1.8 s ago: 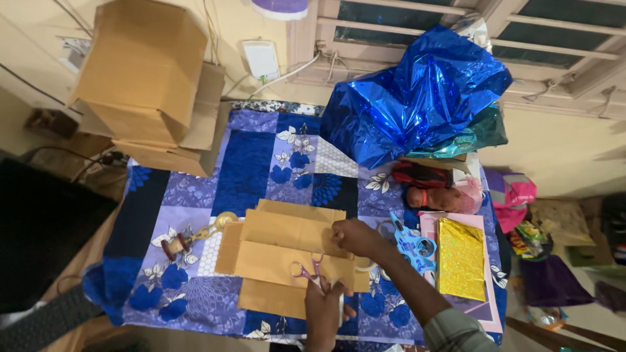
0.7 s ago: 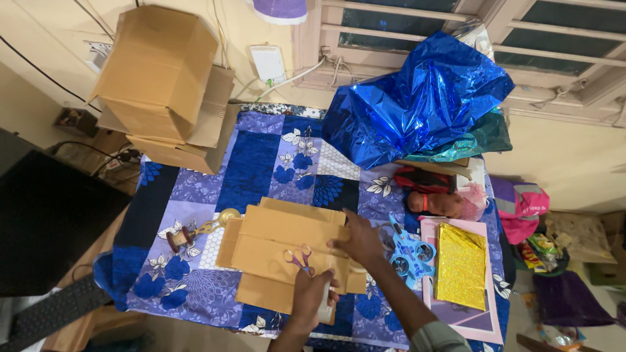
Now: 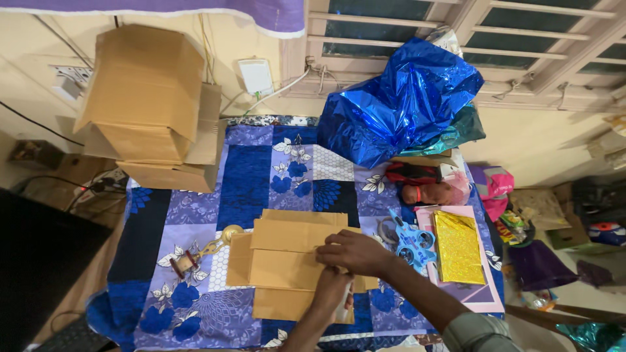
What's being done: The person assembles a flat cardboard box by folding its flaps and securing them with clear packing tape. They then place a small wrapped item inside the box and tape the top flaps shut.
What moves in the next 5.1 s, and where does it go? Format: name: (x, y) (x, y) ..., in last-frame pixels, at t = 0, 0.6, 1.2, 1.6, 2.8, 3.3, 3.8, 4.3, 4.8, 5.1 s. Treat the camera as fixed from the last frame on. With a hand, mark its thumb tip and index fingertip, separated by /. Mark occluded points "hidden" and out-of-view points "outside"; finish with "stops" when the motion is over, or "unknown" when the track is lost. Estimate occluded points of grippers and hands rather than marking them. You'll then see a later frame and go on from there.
roll of clear packing tape: (344, 298) (346, 309) (352, 313) (353, 314) (352, 322) (345, 318) (339, 325) (316, 320) (304, 276) (300, 280)
small purple-handled scissors: (346, 251) (369, 235) (371, 256) (353, 248) (371, 282) (369, 278) (368, 280) (396, 289) hidden hidden
left hand: (353, 273)/(347, 269) (347, 292)/(349, 285) (349, 296)/(346, 285) (351, 292)/(350, 288) (346, 286)/(353, 296) (334, 286)/(344, 293) (333, 293)/(340, 304) (310, 289)/(312, 300) (302, 247)/(308, 249) (300, 251)/(308, 251)
right hand: (338, 269)/(317, 257) (369, 243)/(366, 224) (373, 273)/(367, 250) (350, 258)/(351, 238) (378, 287)/(368, 285) (367, 282)/(362, 281) (371, 287)/(357, 276) (388, 290)/(385, 281) (339, 268)/(339, 242) (346, 281)/(349, 233)

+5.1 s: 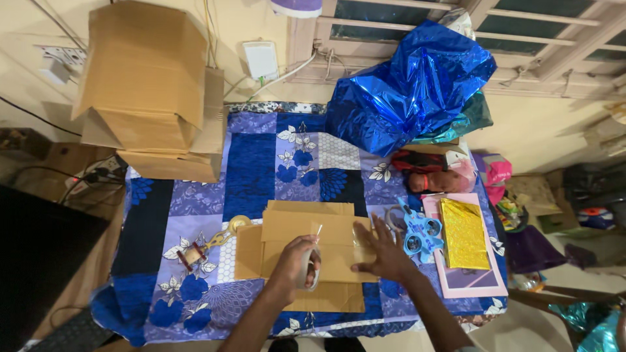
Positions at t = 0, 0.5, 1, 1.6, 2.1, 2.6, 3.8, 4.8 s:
roll of clear packing tape: (310, 269) (317, 277) (333, 269) (340, 302) (337, 290) (341, 301) (339, 290) (340, 293)
left hand: (311, 241)/(317, 241) (320, 251)/(330, 252) (334, 284)/(340, 278) (343, 283)/(350, 288) (347, 293)/(351, 288) (346, 284)/(354, 290) (347, 290)/(349, 297) (347, 279)/(350, 285)
right hand: (353, 269)/(355, 222) (338, 243)/(336, 237) (352, 233)/(349, 235) (336, 224)/(339, 223) (337, 221)/(338, 223) (331, 232)/(336, 224) (333, 251)/(339, 231) (377, 224)/(384, 209)

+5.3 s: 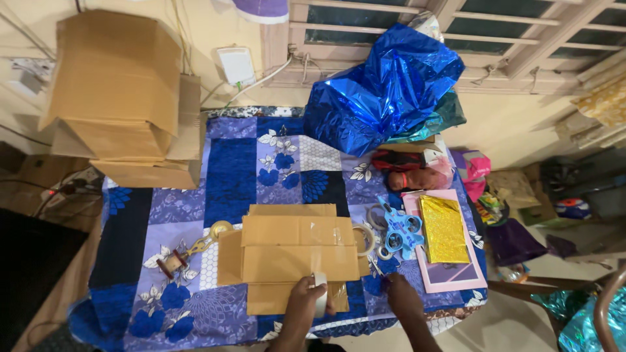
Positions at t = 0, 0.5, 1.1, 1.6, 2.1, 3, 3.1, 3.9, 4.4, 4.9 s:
roll of clear packing tape: (320, 294) (315, 296) (311, 295) (309, 294) (309, 298) (298, 305) (296, 304) (290, 294) (297, 288) (311, 285)
small purple-handled scissors: (381, 277) (398, 271) (348, 274) (335, 267) (334, 272) (388, 277) (394, 278) stops
left hand: (326, 280)/(327, 280) (315, 276)/(314, 281) (307, 270)/(313, 281) (306, 266)/(310, 276) (305, 271)/(306, 282) (295, 278)/(299, 278) (294, 275)/(297, 274) (293, 271)/(295, 269) (302, 274)/(305, 268) (309, 301)/(313, 289)
right hand: (386, 278)/(385, 270) (388, 282)/(382, 269) (347, 273)/(349, 275) (332, 267)/(333, 270) (347, 276)/(327, 269) (352, 261)/(351, 246) (320, 277)/(321, 245) (317, 249)/(325, 219) (310, 263)/(310, 257) (320, 262)/(318, 263)

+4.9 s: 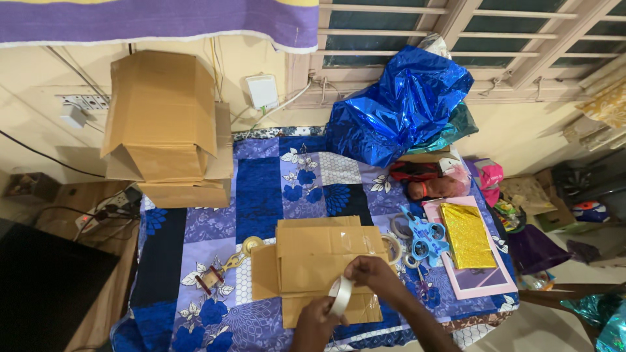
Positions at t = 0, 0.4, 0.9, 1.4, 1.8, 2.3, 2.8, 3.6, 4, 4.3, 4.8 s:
roll of clear packing tape: (339, 296) (330, 313) (340, 310) (340, 302) (336, 305) (333, 302) (338, 301) stops
left hand: (339, 313)/(342, 301) (335, 300)/(341, 306) (342, 299)/(348, 298) (343, 308)/(345, 301) (340, 304)/(343, 299) (336, 300)/(339, 294) (341, 296)/(344, 294) (346, 290)/(348, 289) (342, 285)/(344, 285) (341, 286)/(343, 286) (340, 291)/(347, 308)
right hand: (347, 273)/(345, 274) (329, 245)/(332, 244) (329, 246)/(328, 235) (327, 246)/(327, 233) (325, 251)/(330, 235) (333, 245)/(336, 216) (332, 241)/(330, 226) (332, 241)/(330, 228) (326, 244)/(338, 209) (325, 238)/(342, 212) (321, 246)/(342, 217)

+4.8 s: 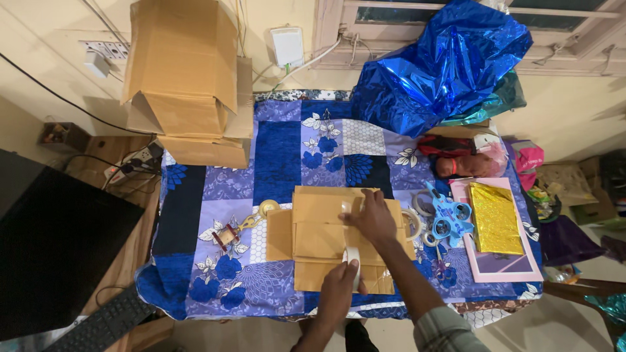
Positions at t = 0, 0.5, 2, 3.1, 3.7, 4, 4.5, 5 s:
roll of clear packing tape: (352, 267) (353, 270) (345, 280) (350, 278) (350, 278) (348, 278) (347, 279) (350, 292)
small purple-handled scissors: (440, 263) (440, 263) (436, 265) (368, 250) (365, 249) (376, 249) (366, 251) (377, 259)
left hand: (354, 261)/(360, 279) (354, 263)/(362, 282) (345, 271)/(354, 280) (351, 271)/(359, 285) (349, 267)/(358, 283) (347, 267)/(357, 284) (347, 270)/(356, 288) (350, 281)/(357, 298)
right hand: (338, 215)/(363, 188) (342, 226)/(353, 195) (429, 270)/(440, 269) (369, 253)/(374, 255) (371, 254)/(365, 252) (380, 253)/(376, 253) (366, 252)/(366, 255) (384, 264)/(367, 253)

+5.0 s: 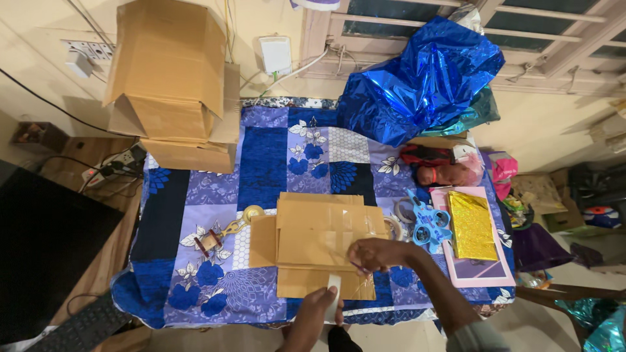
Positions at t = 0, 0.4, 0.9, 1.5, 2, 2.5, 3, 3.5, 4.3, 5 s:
roll of clear packing tape: (333, 298) (329, 294) (334, 290) (329, 285) (321, 283) (312, 280) (315, 276) (317, 273) (315, 273) (310, 270)
left hand: (332, 287)/(339, 305) (329, 292)/(335, 306) (337, 299)/(340, 307) (333, 298)/(337, 296) (326, 292)/(329, 285) (309, 262)/(320, 273) (322, 277)/(325, 283) (321, 267)/(326, 272) (319, 265)/(325, 268) (315, 262)/(319, 275)
right hand: (366, 270)/(350, 259) (403, 260)/(402, 247) (347, 260)/(340, 260) (326, 260)/(328, 257) (318, 224)/(322, 224) (312, 222)/(314, 219) (309, 215)/(313, 211) (312, 215)/(310, 212) (305, 232)/(320, 201) (305, 237)/(320, 200)

